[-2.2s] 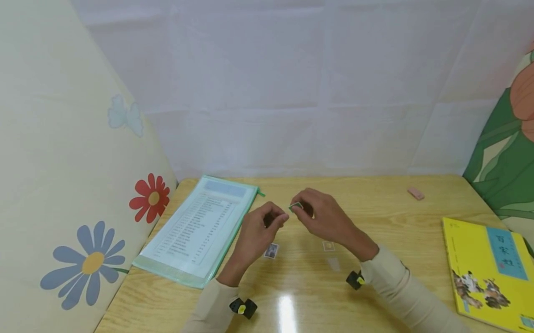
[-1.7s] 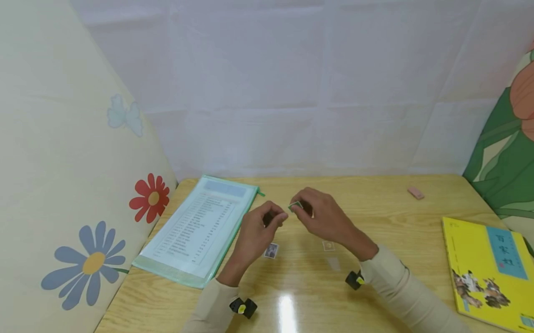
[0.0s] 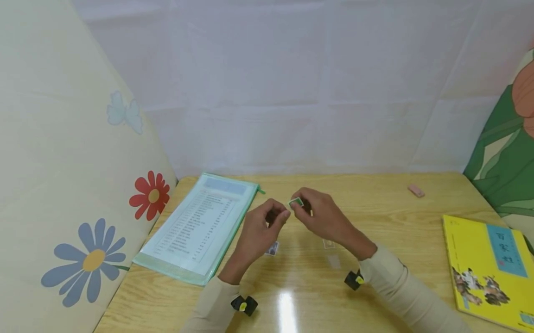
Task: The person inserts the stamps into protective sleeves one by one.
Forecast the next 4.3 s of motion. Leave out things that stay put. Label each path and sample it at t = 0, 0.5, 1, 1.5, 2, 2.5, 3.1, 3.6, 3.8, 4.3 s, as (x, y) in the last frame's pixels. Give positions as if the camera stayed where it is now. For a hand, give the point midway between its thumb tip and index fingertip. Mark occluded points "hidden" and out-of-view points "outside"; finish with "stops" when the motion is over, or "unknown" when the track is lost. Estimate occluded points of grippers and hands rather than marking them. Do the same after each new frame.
green postage stamp: (296, 202) (296, 203) (295, 204) (294, 205) (293, 205) (290, 205) (289, 207) stops

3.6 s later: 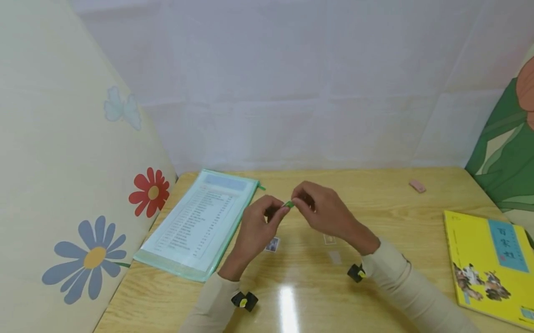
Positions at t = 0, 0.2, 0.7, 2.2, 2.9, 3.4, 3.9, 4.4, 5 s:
green postage stamp: (289, 204) (288, 206) (288, 207) (299, 234) stops
clear stamp sleeve: (288, 205) (288, 207) (288, 207) (299, 234) stops
left hand: (271, 210) (271, 210) (271, 211) (270, 216) (278, 227) (298, 248) (318, 260) (316, 266) (311, 266)
right hand: (275, 201) (273, 204) (273, 208) (282, 225) (289, 222) (305, 232) stops

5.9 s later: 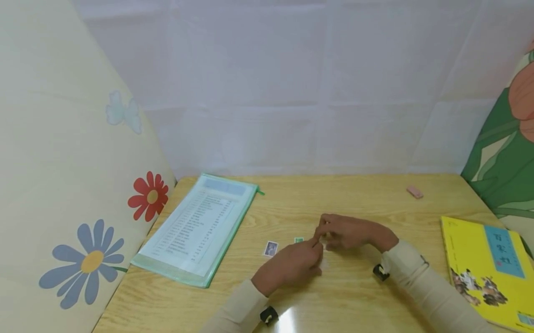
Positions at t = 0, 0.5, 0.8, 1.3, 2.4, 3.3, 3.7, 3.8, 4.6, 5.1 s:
pale orange postage stamp: (327, 244) (326, 243) (325, 245) hidden hidden (314, 210) (315, 206) stops
clear stamp sleeve: (324, 263) (324, 265) hidden hidden hidden (313, 222) (312, 220) (312, 219) (310, 215) (309, 214)
left hand: (302, 264) (302, 263) (300, 263) (307, 258) (306, 237) (296, 225) (294, 222) (293, 222) stops
right hand: (302, 243) (307, 241) (307, 240) (306, 238) (302, 228) (295, 208) (296, 210) stops

